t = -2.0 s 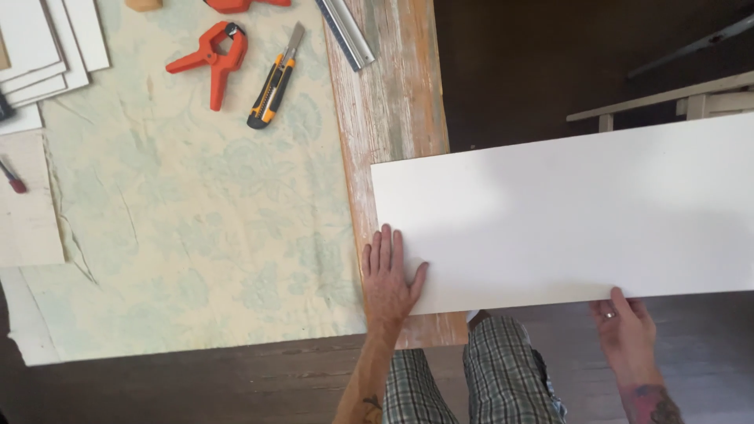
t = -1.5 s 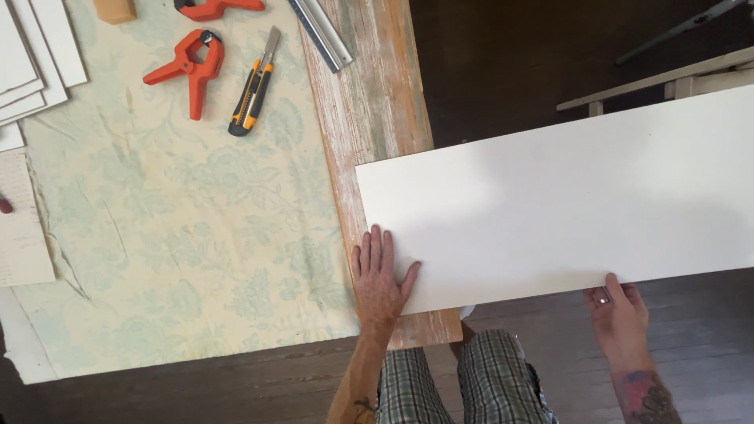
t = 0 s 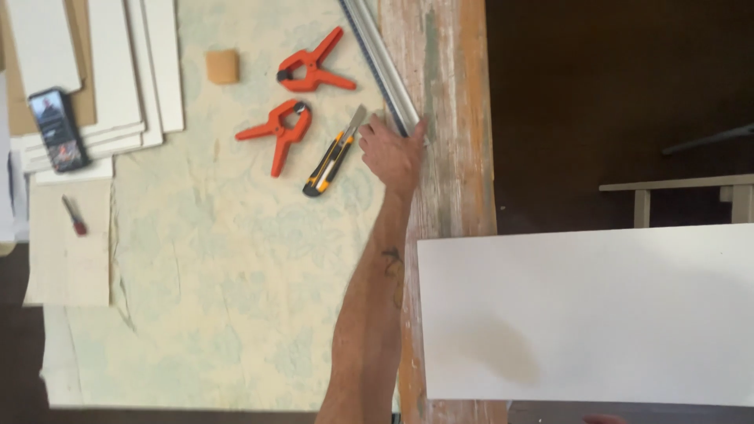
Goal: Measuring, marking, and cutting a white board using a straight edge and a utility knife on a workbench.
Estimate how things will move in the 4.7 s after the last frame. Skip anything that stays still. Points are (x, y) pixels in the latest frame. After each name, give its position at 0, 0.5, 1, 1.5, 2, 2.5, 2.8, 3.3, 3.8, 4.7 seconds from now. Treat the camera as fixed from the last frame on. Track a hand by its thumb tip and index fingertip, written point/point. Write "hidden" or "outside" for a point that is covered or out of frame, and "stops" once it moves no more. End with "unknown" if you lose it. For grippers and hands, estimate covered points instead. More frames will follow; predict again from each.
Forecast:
metal straight edge ruler: (372, 53) (356, 36) (440, 249) (466, 263) (478, 258) (474, 244) (479, 244) stops
left hand: (425, 126)/(381, 122) (395, 133)/(380, 121) (490, 413)/(477, 402) (483, 356)/(476, 327) (483, 330)/(480, 294) (439, 298)/(416, 267) (422, 275)/(388, 254) (417, 281)/(398, 261) (414, 279)/(400, 261) (420, 284)/(413, 265)

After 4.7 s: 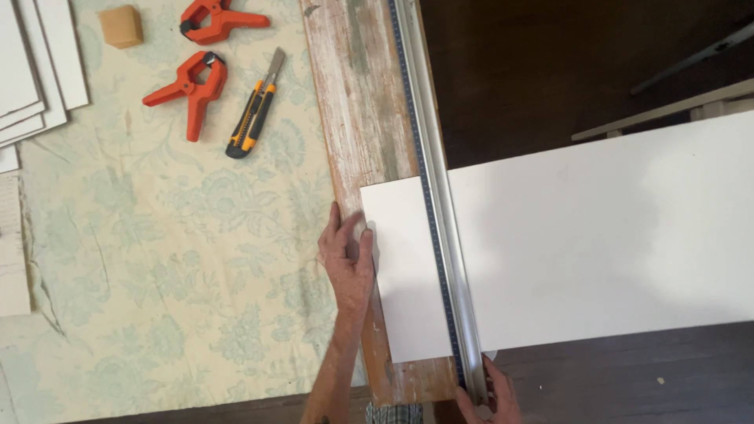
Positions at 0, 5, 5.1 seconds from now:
metal straight edge ruler: (435, 183) (404, 158) (403, 181)
left hand: (365, 232)/(357, 214) (411, 119)/(408, 72) (406, 166)/(394, 111)
right hand: (457, 390)/(484, 356) (508, 421)/(495, 393) (469, 413)/(488, 387)

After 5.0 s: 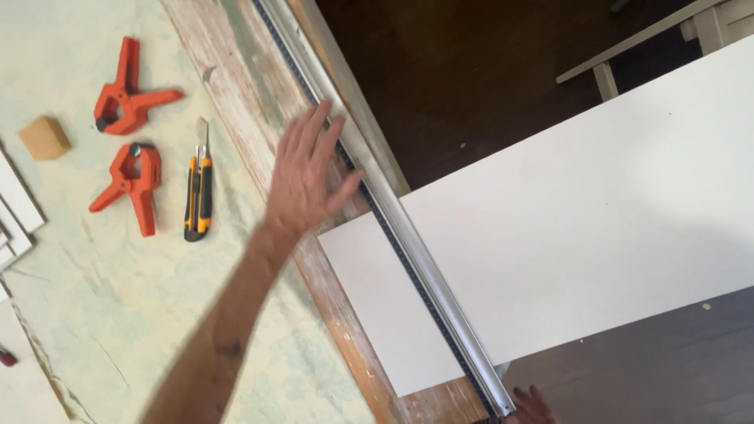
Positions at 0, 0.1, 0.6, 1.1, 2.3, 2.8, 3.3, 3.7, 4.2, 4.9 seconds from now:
metal straight edge ruler: (375, 188) (387, 192) (393, 210) (390, 215) (394, 213) (395, 209) (394, 207) (395, 202) stops
left hand: (360, 170)/(342, 119) (372, 215)/(339, 168) (416, 323)/(375, 287) (427, 326)/(384, 296) (467, 365)/(438, 316) stops
right hand: (549, 415)/(531, 388) (508, 418)/(522, 387) outside/(494, 377) outside/(478, 393) (491, 423)/(495, 385) (492, 422)/(495, 385) (492, 420)/(495, 383) (492, 420)/(494, 384) (493, 419)/(495, 383) (479, 421)/(495, 381)

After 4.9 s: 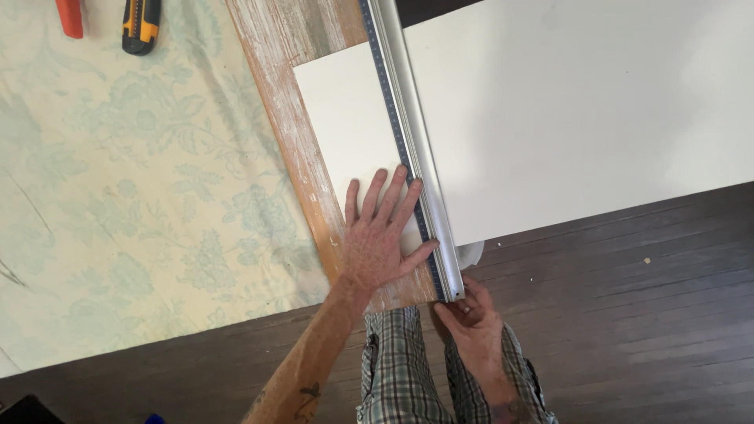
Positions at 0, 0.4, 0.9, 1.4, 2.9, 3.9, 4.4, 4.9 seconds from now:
left hand: (440, 241)/(419, 182) (440, 242)/(419, 181) (444, 249)/(419, 187) (415, 311)/(370, 250) (448, 286)/(432, 206) (449, 283)/(424, 200) stops

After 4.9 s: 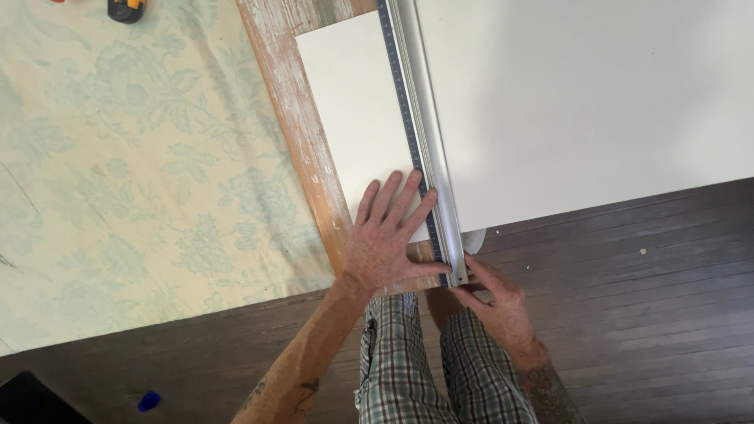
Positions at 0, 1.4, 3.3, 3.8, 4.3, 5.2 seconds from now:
metal straight edge ruler: (402, 33) (414, 0) outside (419, 20) (426, 31) (412, 49)
orange spring clamp: hidden hidden hidden hidden outside (460, 285)
left hand: (454, 277)/(435, 190) (448, 262)/(441, 188) (458, 260)/(455, 188) (457, 260)/(453, 190) (457, 258)/(454, 189) (447, 260)/(443, 190)
right hand: (453, 295)/(464, 259) (487, 278)/(494, 246) unknown

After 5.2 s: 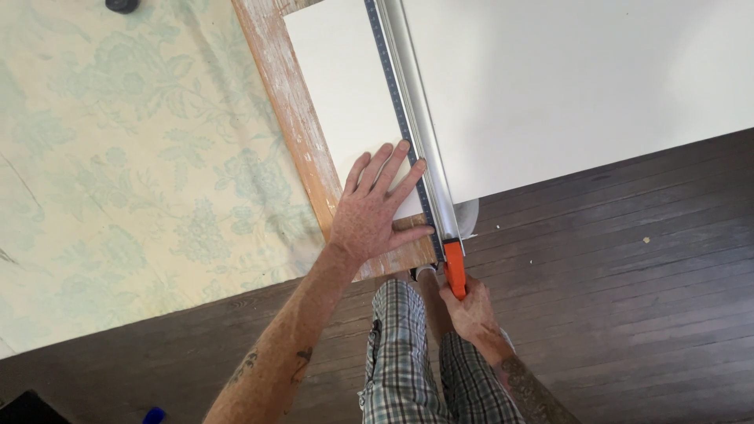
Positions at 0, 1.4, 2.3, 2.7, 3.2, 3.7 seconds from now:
metal straight edge ruler: (389, 24) outside outside stops
orange spring clamp: outside outside outside outside outside (652, 53)
left hand: (436, 233)/(428, 163) (445, 229)/(439, 159) (409, 19)/outside outside (414, 36)/(403, 25) (413, 22)/outside
right hand: (445, 288)/(447, 293) (425, 82)/(396, 40) outside outside outside (694, 38)/outside

